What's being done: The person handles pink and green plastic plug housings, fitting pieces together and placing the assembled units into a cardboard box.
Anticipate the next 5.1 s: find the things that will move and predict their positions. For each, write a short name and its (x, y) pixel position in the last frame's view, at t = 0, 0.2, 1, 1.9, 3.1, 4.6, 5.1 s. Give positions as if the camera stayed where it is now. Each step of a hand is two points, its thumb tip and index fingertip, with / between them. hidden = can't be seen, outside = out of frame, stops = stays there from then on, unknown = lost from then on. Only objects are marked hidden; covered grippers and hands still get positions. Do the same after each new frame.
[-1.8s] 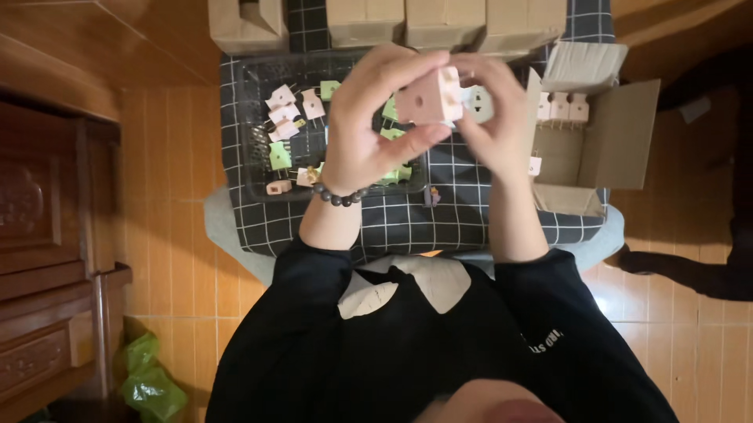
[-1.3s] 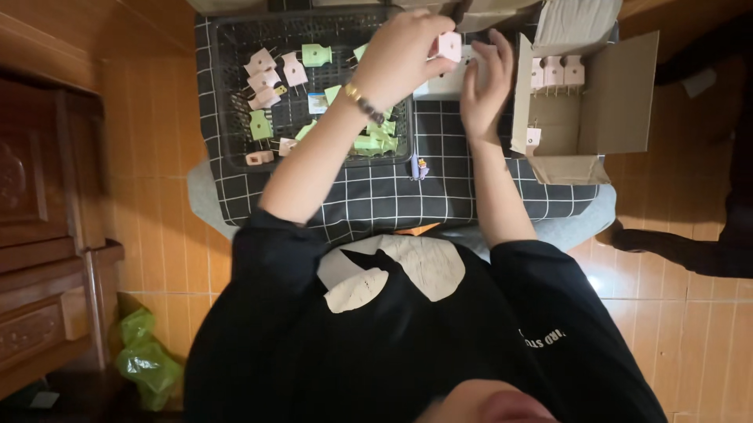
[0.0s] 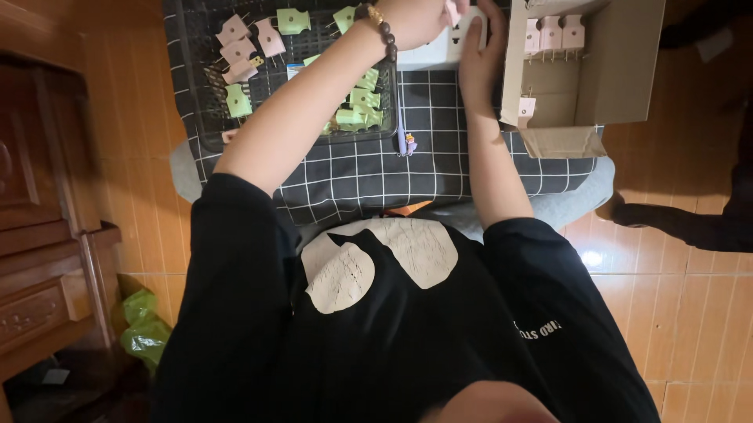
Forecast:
pink plastic plug: (452, 12) hidden hidden (516, 87) (529, 108) stops
pink plastic plug: (269, 39) (269, 39) (269, 39) (269, 39) (269, 39) (377, 32) outside
right hand: (478, 25)/(478, 7) (477, 28)/(478, 9) (481, 28)/(472, 13) (512, 102)/(531, 87) (530, 101)/(524, 66) (374, 62)/(391, 4) (374, 33)/outside

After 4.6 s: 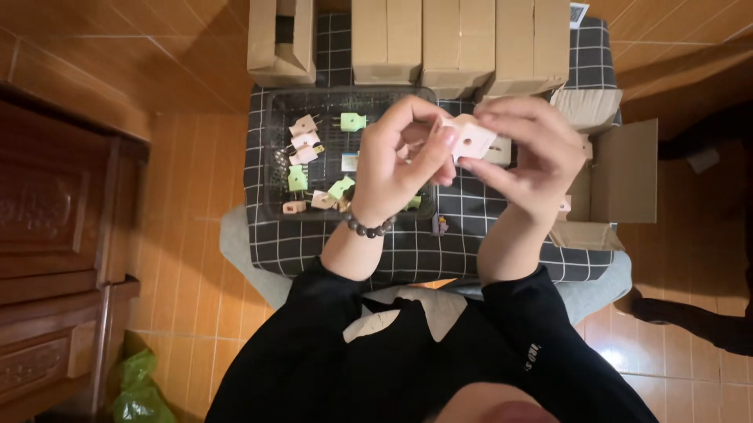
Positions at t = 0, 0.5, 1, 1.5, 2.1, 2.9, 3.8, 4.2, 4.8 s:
pink plastic plug: (468, 139) (471, 122) (479, 132) (474, 126) (471, 127) (466, 129) (472, 126) (470, 124) (464, 128)
left hand: (449, 140)/(448, 135) (453, 113)/(460, 77) (452, 139)/(451, 101) (445, 122)/(443, 87) (468, 130)/(466, 88) (465, 141)/(457, 92) (457, 134)/(453, 91) (455, 128)/(451, 98) (461, 137)/(443, 106)
right hand: (461, 158)/(485, 122) (461, 138)/(500, 93) (479, 154)/(522, 96) (478, 142)/(523, 92) (468, 124)/(470, 102) (477, 134)/(482, 107) (489, 132)/(494, 109) (485, 113)/(479, 91) (493, 124)/(479, 121)

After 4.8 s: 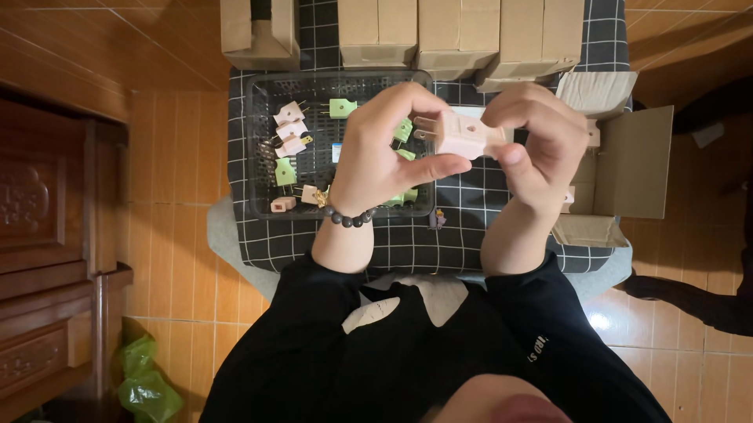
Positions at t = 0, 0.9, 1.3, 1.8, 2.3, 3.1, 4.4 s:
pink plastic plug: (466, 135) (476, 126) (479, 142) (479, 122) (480, 127) (472, 141) (462, 151)
left hand: (464, 167)/(443, 125) (465, 139)/(472, 98) (462, 175)/(457, 123) (451, 131)/(461, 118) (468, 151)/(467, 113) (478, 159)/(471, 119) (460, 173)/(457, 140)
right hand: (502, 151)/(484, 136) (478, 155)/(499, 131) (507, 159)/(503, 138) (493, 130)/(507, 111) (501, 129)/(500, 103) (456, 169)/(484, 127) (462, 161)/(473, 129)

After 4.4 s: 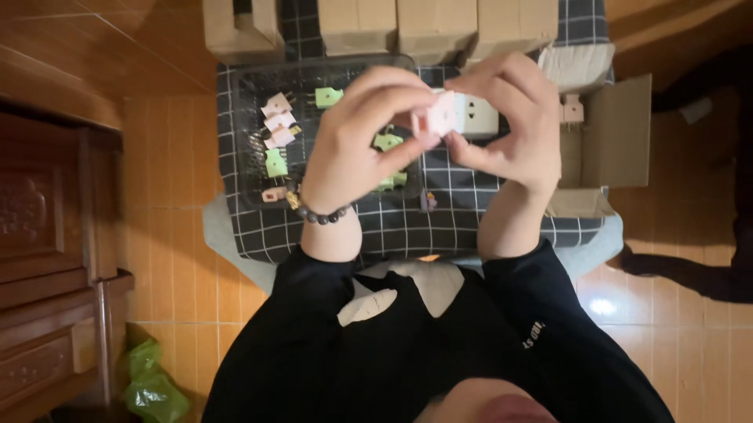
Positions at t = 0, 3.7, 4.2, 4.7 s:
right hand: (438, 127)/(447, 95) (492, 87)/(491, 76) (503, 94)/(502, 75) (484, 99)/(487, 82)

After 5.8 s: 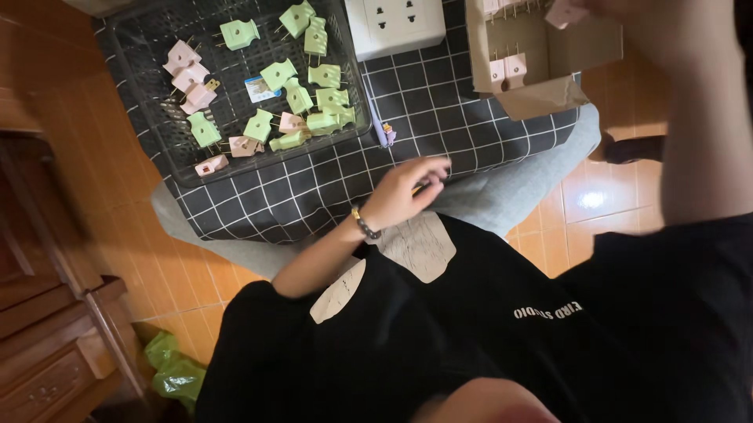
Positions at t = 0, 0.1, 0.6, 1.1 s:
pink plastic plug: (566, 12) (565, 26) (541, 50) (539, 64)
left hand: (438, 185)/(445, 165) (439, 194)/(448, 178) (438, 192)/(445, 182) (438, 191)/(445, 185)
right hand: (568, 12)/(603, 11) (563, 35)/(574, 35) (539, 36)/(532, 37) (543, 55)/(533, 56)

